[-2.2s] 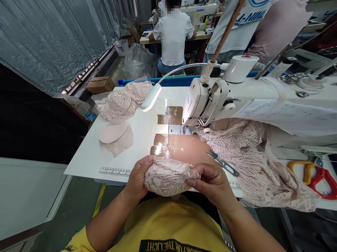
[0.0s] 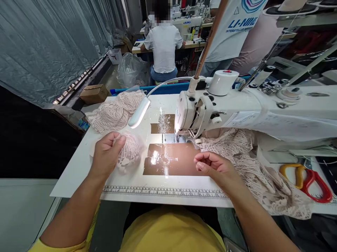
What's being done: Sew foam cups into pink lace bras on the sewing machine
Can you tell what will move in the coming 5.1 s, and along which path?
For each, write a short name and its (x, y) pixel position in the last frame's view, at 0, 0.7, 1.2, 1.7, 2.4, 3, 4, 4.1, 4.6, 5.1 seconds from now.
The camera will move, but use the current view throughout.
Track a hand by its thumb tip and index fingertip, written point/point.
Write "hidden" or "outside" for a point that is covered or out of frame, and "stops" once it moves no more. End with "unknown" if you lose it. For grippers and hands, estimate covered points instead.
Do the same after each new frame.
pink lace bra piece with foam cup: (128, 152) (157, 144) (156, 136) (155, 135) (170, 180) (172, 172) (158, 150) stops
left hand: (128, 136)/(126, 142) (180, 154)/(177, 161) (177, 145)/(180, 144) (175, 142)/(177, 139) (171, 163)/(181, 160) (176, 159)/(178, 144) (175, 158)/(177, 158) (176, 160)/(177, 159) (171, 157)/(178, 152) (168, 155)/(178, 148)
right hand: (197, 163)/(194, 159) (182, 154)/(177, 154) (185, 150)/(177, 144) (188, 152)/(177, 145) (185, 152)/(177, 150) (186, 152)/(177, 146) (191, 152)/(181, 150) (191, 154)/(182, 153) (192, 162)/(183, 161) (190, 161)/(184, 162)

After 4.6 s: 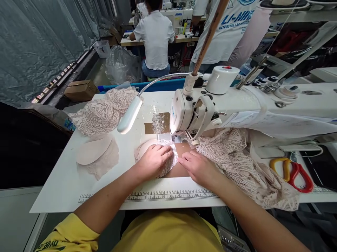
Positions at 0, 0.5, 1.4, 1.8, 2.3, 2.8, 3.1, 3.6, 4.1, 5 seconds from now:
pink lace bra piece with foam cup: (154, 154) (155, 153) (151, 136) (151, 132) (149, 130) (158, 160) (158, 160) (158, 160) (158, 153) (157, 154)
left hand: (166, 159)/(174, 153) (163, 157)/(174, 149) (165, 150)/(173, 146) (164, 144)/(172, 140) (163, 142)/(170, 137) (168, 149)/(171, 145) (169, 150)/(173, 144) (168, 150)/(172, 142) (151, 137)/(145, 140) (161, 147)/(160, 145)
right hand: (188, 163)/(179, 162) (186, 161)/(180, 163) (181, 149)/(175, 147) (182, 148)/(173, 144) (183, 148)/(173, 143) (183, 148)/(175, 144) (183, 148)/(174, 144) (182, 149)/(173, 145) (177, 158)/(171, 156) (181, 154)/(174, 152)

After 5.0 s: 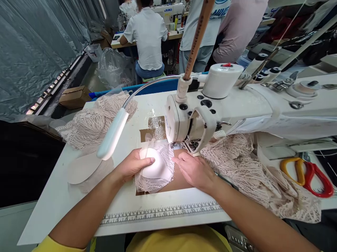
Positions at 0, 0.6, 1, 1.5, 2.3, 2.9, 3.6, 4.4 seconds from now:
pink lace bra piece with foam cup: (155, 166) (155, 159) (155, 157) (154, 151) (154, 150) (154, 146) (153, 147) (152, 144)
left hand: (157, 159)/(157, 155) (156, 151)/(156, 147) (155, 150)/(155, 145) (152, 146)/(151, 139) (141, 157)/(134, 159) (158, 161)/(158, 163) (160, 166)/(162, 163) (166, 162)/(171, 155)
right hand: (182, 163)/(174, 161) (181, 157)/(173, 150) (181, 158)/(172, 151) (180, 159)/(171, 157) (184, 156)/(174, 151) (177, 167)/(167, 164) (178, 161)/(169, 157) (182, 159)/(173, 155)

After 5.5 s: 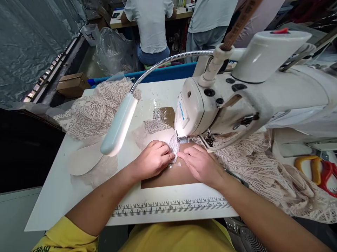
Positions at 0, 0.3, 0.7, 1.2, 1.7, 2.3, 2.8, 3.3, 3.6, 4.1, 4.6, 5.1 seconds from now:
pink lace bra piece with foam cup: (158, 139) (158, 137) (157, 135) (157, 135) (155, 135) (154, 128) (134, 129) (137, 130) stops
pink lace bra piece with foam cup: (91, 163) (91, 163) (91, 163) (91, 163) (91, 163) (91, 163) (91, 163) (96, 170) (160, 208) (172, 173) (177, 183) (172, 175)
left hand: (171, 159)/(176, 156) (175, 156)/(179, 150) (174, 154)/(180, 146) (176, 160)/(181, 153) (173, 158)/(178, 154) (165, 145)/(171, 139) (154, 138)/(158, 132) (86, 164)/(82, 165) (151, 194)/(154, 165) (168, 146)/(170, 139) (181, 160)/(182, 159) (177, 159)/(179, 145)
right hand: (187, 159)/(176, 153) (188, 159)/(177, 155) (189, 157)/(179, 154) (190, 152)/(180, 144) (189, 156)/(178, 152) (185, 153)/(177, 147) (184, 156)/(177, 149) (186, 156)/(178, 150) (190, 157)/(182, 153) (184, 167)/(192, 174) (188, 157)/(183, 157) (186, 155)/(179, 146)

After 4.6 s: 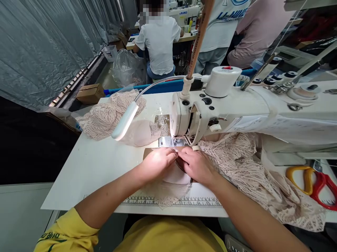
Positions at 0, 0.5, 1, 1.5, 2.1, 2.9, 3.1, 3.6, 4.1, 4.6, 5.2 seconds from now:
pink lace bra piece with foam cup: (170, 179) (166, 172) (165, 168) (158, 163) (158, 161) (157, 159) (157, 159) (158, 155) (158, 148) (157, 146) (157, 143)
left hand: (174, 158)/(175, 158) (171, 158)/(174, 147) (170, 157)/(175, 149) (170, 156)/(173, 152) (170, 157)/(175, 150) (169, 156)/(175, 151) (170, 156)/(176, 150) (170, 152)/(175, 150) (170, 149)/(175, 144) (169, 159)/(174, 151) (171, 156)/(176, 149)
right hand: (182, 157)/(177, 158) (180, 156)/(174, 148) (180, 155)/(177, 149) (186, 151)/(178, 148) (182, 154)/(175, 151) (184, 155)/(176, 154) (183, 154)/(175, 153) (184, 153)/(176, 150) unknown

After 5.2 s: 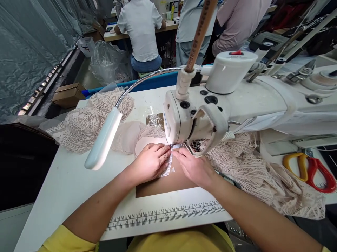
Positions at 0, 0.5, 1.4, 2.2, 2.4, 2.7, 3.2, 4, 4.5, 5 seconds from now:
left hand: (169, 162)/(174, 153) (169, 163)/(173, 154) (167, 158)/(163, 163) (167, 166)/(174, 161) (167, 167)/(173, 161) (167, 168)/(173, 162) (169, 163)/(169, 163) (166, 162)/(167, 164) (159, 162)/(169, 155) (164, 161)/(171, 151)
right hand: (182, 156)/(172, 154) (183, 160)/(172, 157) (182, 165)/(173, 164) (177, 171)/(171, 167) (177, 171)/(172, 167) (179, 163)/(173, 163) (176, 161)/(173, 162) (179, 161)/(174, 164) (180, 165)/(175, 165) (183, 160)/(173, 156)

